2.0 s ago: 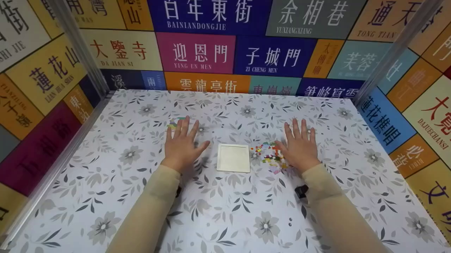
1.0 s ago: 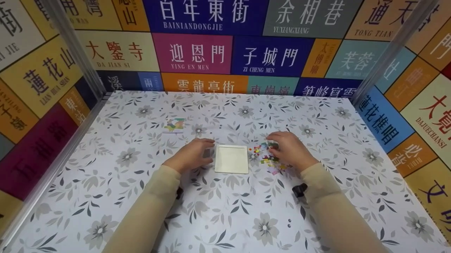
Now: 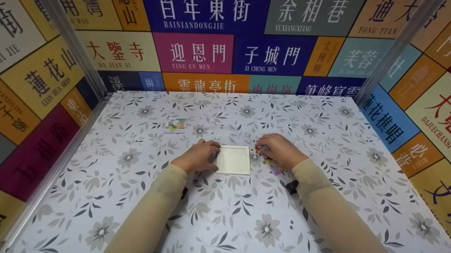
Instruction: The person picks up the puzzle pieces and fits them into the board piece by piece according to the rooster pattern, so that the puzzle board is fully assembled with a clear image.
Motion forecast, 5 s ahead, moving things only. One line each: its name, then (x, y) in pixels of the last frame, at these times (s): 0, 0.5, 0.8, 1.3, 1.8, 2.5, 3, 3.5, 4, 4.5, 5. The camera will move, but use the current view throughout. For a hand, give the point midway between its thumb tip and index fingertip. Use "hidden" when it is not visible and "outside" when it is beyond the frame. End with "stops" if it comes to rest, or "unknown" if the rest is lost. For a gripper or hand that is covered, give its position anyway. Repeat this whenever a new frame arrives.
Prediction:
white, yellow and red puzzle piece: (257, 150) (257, 150) (255, 150) (253, 152) (245, 152) (231, 153) (226, 152) stops
right hand: (262, 147) (260, 148) (260, 148) (257, 149) (250, 151) (237, 153) (234, 152) (230, 149) (237, 146) (251, 147) (262, 148)

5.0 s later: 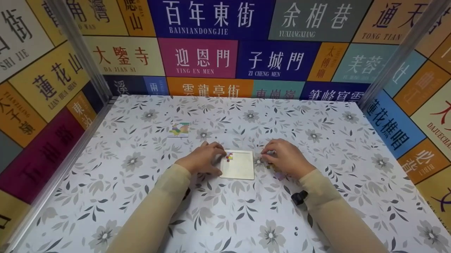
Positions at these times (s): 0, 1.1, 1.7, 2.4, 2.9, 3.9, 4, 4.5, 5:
blue and pink puzzle piece: hidden (269, 152) (269, 152) (267, 152) (264, 151) (248, 156) (246, 156) (238, 157) (235, 156)
right hand: (266, 153) (279, 151) (277, 149) (273, 150) (271, 151) (256, 155) (254, 155) (247, 155) (243, 154)

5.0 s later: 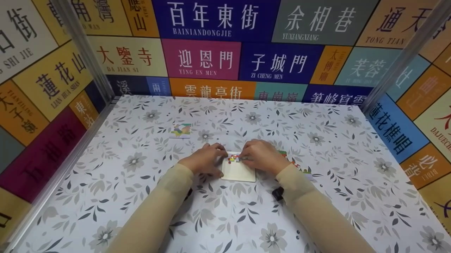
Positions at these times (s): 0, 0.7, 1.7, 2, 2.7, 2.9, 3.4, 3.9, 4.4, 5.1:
right hand: (245, 156) (243, 156) (245, 156) (250, 156) (264, 157) (269, 155) (277, 153) (281, 152) (289, 151) (288, 152)

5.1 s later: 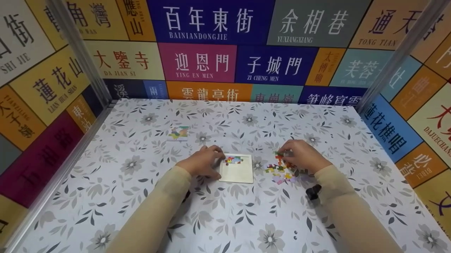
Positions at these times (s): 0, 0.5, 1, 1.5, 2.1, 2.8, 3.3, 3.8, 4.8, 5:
green and red puzzle piece: (280, 156) (279, 156) (277, 156) (273, 158) (265, 159) (253, 160) (248, 159) (245, 161) stops
right hand: (284, 153) (284, 153) (282, 154) (279, 155) (269, 156) (258, 157) (253, 159) (250, 160) (253, 159) (258, 157)

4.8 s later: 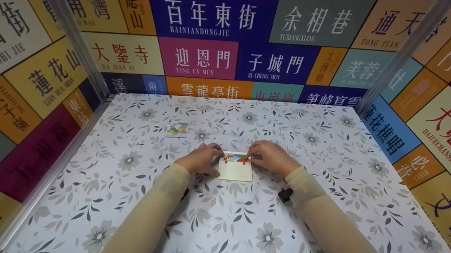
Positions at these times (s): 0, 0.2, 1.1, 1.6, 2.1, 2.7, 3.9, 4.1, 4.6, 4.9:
lime and dark purple puzzle piece: (269, 168) (269, 168) (269, 168) (269, 168) (269, 168) (269, 167) (260, 164) (258, 164) (250, 166) (246, 166)
right hand: (253, 157) (258, 156) (271, 160) (273, 160) (273, 162) (273, 165) (267, 163) (266, 162) (258, 163) (254, 164)

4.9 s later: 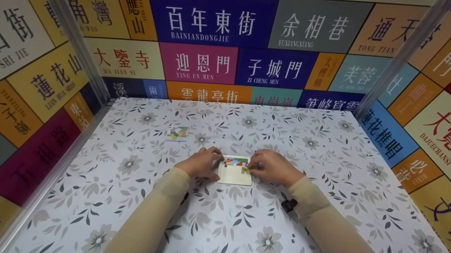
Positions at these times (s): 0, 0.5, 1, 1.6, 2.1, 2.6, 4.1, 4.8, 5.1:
lime and dark purple puzzle piece: (246, 169) (239, 170) (232, 170) (227, 169) stops
right hand: (253, 167) (245, 167) (239, 167) (234, 167) (232, 167) (231, 167) (251, 164) (272, 165) (278, 164)

